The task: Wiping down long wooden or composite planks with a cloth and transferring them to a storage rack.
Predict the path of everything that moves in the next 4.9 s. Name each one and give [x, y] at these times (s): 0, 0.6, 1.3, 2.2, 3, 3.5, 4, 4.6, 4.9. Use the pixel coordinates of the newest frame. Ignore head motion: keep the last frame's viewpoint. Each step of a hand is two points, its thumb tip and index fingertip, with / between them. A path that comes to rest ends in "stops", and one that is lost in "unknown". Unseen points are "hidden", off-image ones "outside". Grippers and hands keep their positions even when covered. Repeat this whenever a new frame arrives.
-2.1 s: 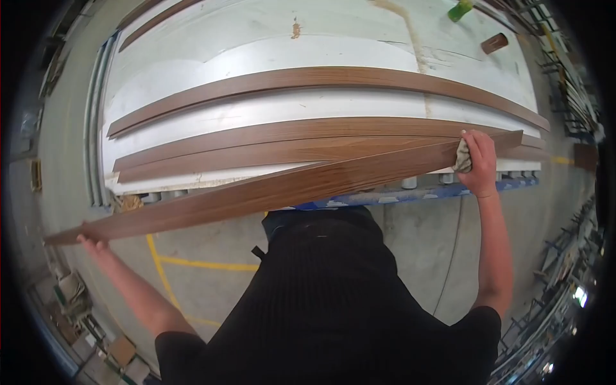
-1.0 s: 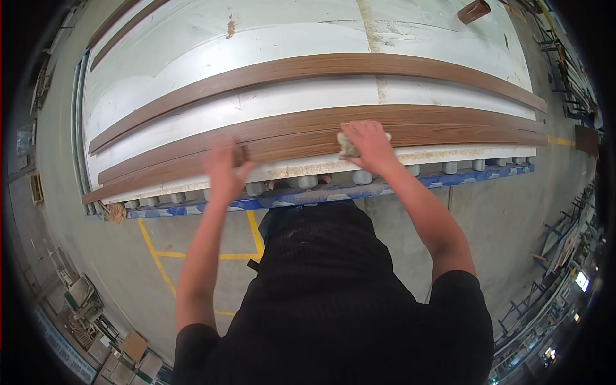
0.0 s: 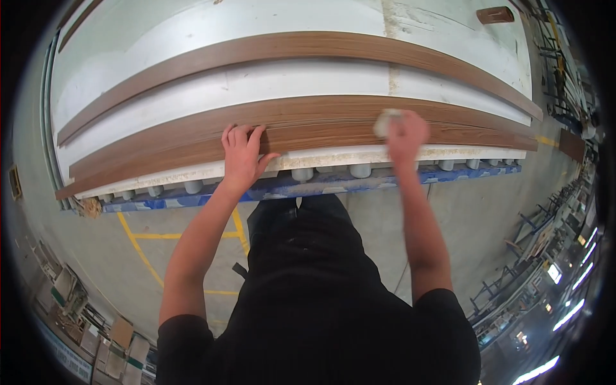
crumpled white cloth: [387, 123] [419, 124] [447, 129] [505, 137] [516, 162] [429, 158] [475, 180] [508, 141] [517, 130]
long brown wooden plank: [327, 135] [348, 135] [438, 133] [461, 136] [459, 135] [335, 139] [284, 158] [288, 110] [415, 68]
left hand: [275, 155]/[263, 126] [279, 151]/[266, 124] [338, 152]/[345, 119] [331, 151]/[334, 124] [326, 149]/[332, 119] [381, 150]/[389, 124] [157, 167]/[158, 183] [129, 130]/[138, 116] [175, 105]/[156, 91]
right hand: [391, 121]/[398, 115] [416, 124]/[425, 119] [442, 134]/[448, 121] [500, 137]/[506, 132] [515, 159]/[519, 159] [447, 144]/[433, 139] [494, 169]/[490, 178] [536, 130]/[533, 119] [528, 127]/[524, 116]

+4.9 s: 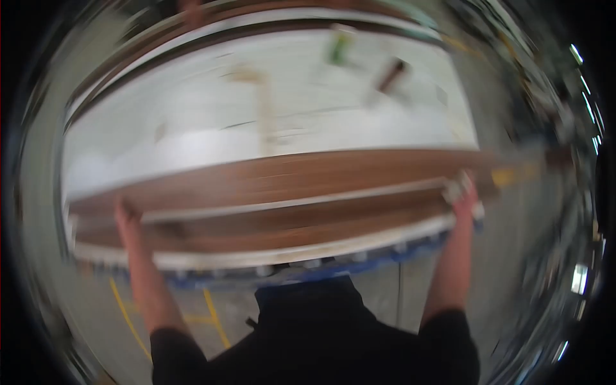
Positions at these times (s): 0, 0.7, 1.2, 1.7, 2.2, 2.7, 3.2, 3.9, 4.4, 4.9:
crumpled white cloth: [455, 191] [432, 182] [418, 184] [406, 208] [306, 227] [396, 215] [438, 204] [408, 211] [350, 223] [436, 210]
long brown wooden plank: [279, 180] [326, 174] [292, 175] [302, 149] stops
long brown wooden plank: [284, 239] [284, 239] [284, 239] [284, 239] [273, 228] [278, 227] [307, 223] [308, 224] [319, 219] [306, 216]
left hand: [135, 209]/[123, 196] [121, 172]/[127, 172] [119, 176]/[122, 189] [166, 194]/[158, 192] [259, 252]/[253, 229] [259, 250]/[252, 226] [318, 243]/[320, 220] [326, 241]/[329, 219] [322, 239]/[327, 219] [331, 239]/[336, 217]
right hand: [467, 182]/[462, 172] [438, 164]/[435, 167] [423, 164]/[417, 168] [405, 200]/[410, 201] [281, 242]/[291, 227] [388, 213]/[396, 203] [436, 202]/[443, 199] [398, 228]/[397, 214] [332, 244]/[340, 222] [428, 212]/[438, 206]

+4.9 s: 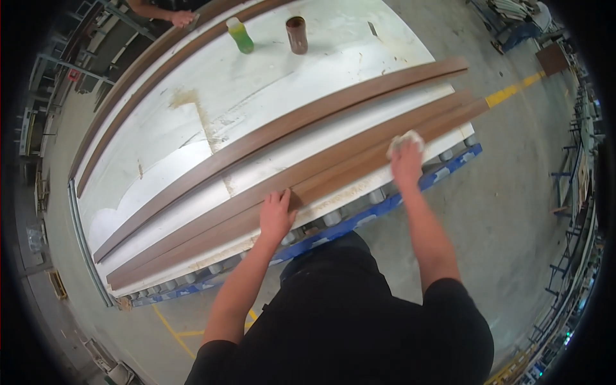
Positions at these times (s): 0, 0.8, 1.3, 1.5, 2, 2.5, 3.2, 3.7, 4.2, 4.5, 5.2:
crumpled white cloth: [404, 143] [437, 118] [459, 104] [472, 100] [460, 105] [435, 120] [414, 133] [473, 101] [397, 139] [338, 176] [324, 177]
long brown wooden plank: [289, 199] [328, 180] [348, 170] [345, 172] [349, 168] [342, 175] [334, 180] [326, 184] [297, 198] [273, 213] [241, 227]
left hand: [293, 212]/[288, 190] [286, 217]/[280, 195] [281, 222]/[274, 199] [283, 221]/[276, 199] [280, 225]/[272, 202] [279, 226]/[272, 204] [280, 224]/[273, 202] [280, 224]/[274, 202] [285, 219]/[278, 195] [251, 239]/[241, 218] [249, 235]/[236, 217]
right hand: [394, 149]/[405, 138] [430, 121]/[440, 115] [453, 105]/[462, 100] [464, 98]/[474, 95] [450, 107]/[461, 102] [429, 123]/[440, 113] [406, 137]/[416, 128] [466, 99]/[475, 97] [389, 144]/[401, 127] [349, 197]/[331, 178] [328, 194]/[312, 176]

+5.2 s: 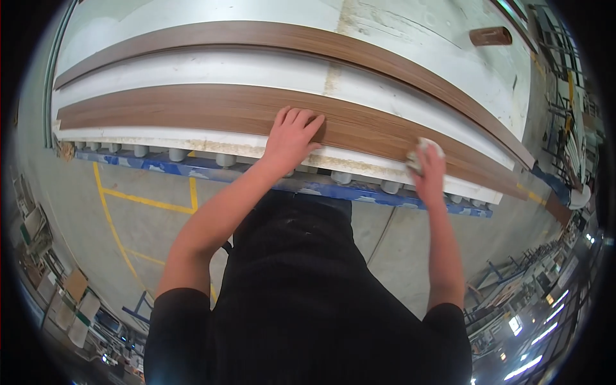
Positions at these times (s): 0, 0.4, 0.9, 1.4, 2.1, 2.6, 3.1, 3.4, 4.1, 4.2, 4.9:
crumpled white cloth: [423, 154] [304, 121] [418, 156] [354, 138] [384, 144] [423, 159] [264, 121] [293, 126] [181, 109] [233, 113] [177, 108]
long brown wooden plank: [298, 125] [296, 124] [302, 126] [294, 126] [294, 123] [263, 122] [213, 112] [205, 114] [193, 117] stops
left hand: [311, 146]/[317, 118] [233, 132]/[233, 103] [182, 126]/[180, 96] [198, 130]/[195, 102] [207, 128]/[195, 98] [205, 126]/[189, 95] [149, 123]/[144, 98] [151, 125]/[145, 100] [130, 120]/[115, 102] [129, 118]/[114, 102] [132, 113]/[116, 98]
right hand: [410, 167]/[416, 145] [298, 145]/[288, 119] [406, 163]/[416, 144] [336, 154]/[344, 126] [369, 154]/[380, 131] [415, 164]/[435, 147] [264, 139]/[256, 113] [288, 143]/[288, 114] [187, 126]/[171, 101] [233, 128]/[222, 98] [178, 123]/[174, 108]

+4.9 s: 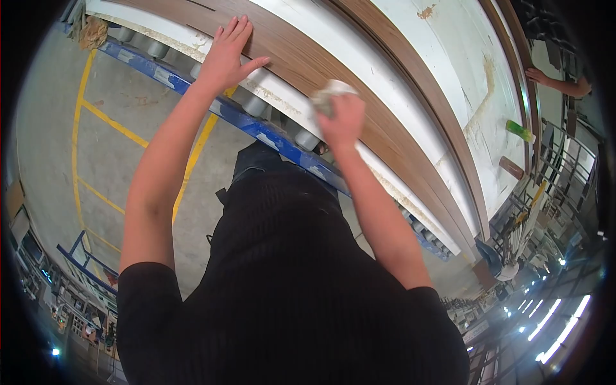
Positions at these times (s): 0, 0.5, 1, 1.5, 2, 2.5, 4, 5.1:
crumpled white cloth: [331, 98] [385, 151] [271, 52] [281, 63] [209, 21] outside [378, 139] [368, 125]
long brown wooden plank: [371, 135] [356, 123] [329, 108] [351, 138] [334, 118] [353, 121] [358, 120] [378, 142]
left hand: [265, 58]/[251, 21] [227, 43]/[215, 21] [209, 34]/[204, 15] [319, 140]/[325, 117] [324, 127]/[330, 115] [319, 120]/[325, 102] [301, 113]/[302, 79] [293, 107]/[302, 77]
right hand: [319, 111]/[329, 97] [379, 164]/[387, 142] [280, 73]/[265, 46] [297, 84]/[273, 60] [220, 32]/[201, 15] outside [368, 152]/[382, 128] [356, 144]/[367, 119]

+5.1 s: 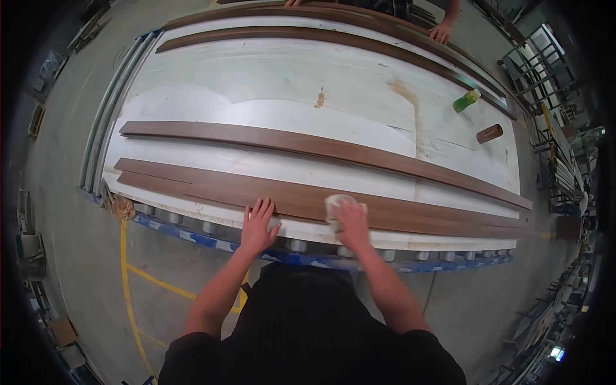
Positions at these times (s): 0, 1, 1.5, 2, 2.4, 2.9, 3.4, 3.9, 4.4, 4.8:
crumpled white cloth: [338, 209] [370, 212] [352, 212] [375, 220] [378, 221] [448, 247] [452, 239] [419, 206] [410, 210] [411, 194]
long brown wooden plank: [351, 216] [345, 216] [353, 215] [353, 217] [366, 221] [369, 227] [338, 213] [368, 183] stops
left hand: [277, 226]/[272, 203] [261, 219]/[254, 197] [279, 216]/[276, 192] [286, 214]/[283, 195] [315, 225]/[317, 202] [249, 220]/[237, 203] [192, 193]/[194, 171] [241, 178]/[247, 155] [230, 172]/[231, 150] [278, 178]/[275, 156]
right hand: [339, 228]/[332, 206] [360, 232]/[361, 208] [346, 230]/[348, 207] [370, 230]/[374, 208] [371, 233]/[376, 210] [454, 241]/[454, 243] [468, 234]/[463, 228] [431, 196]/[430, 195] [415, 198]/[413, 201] [404, 196]/[415, 184]

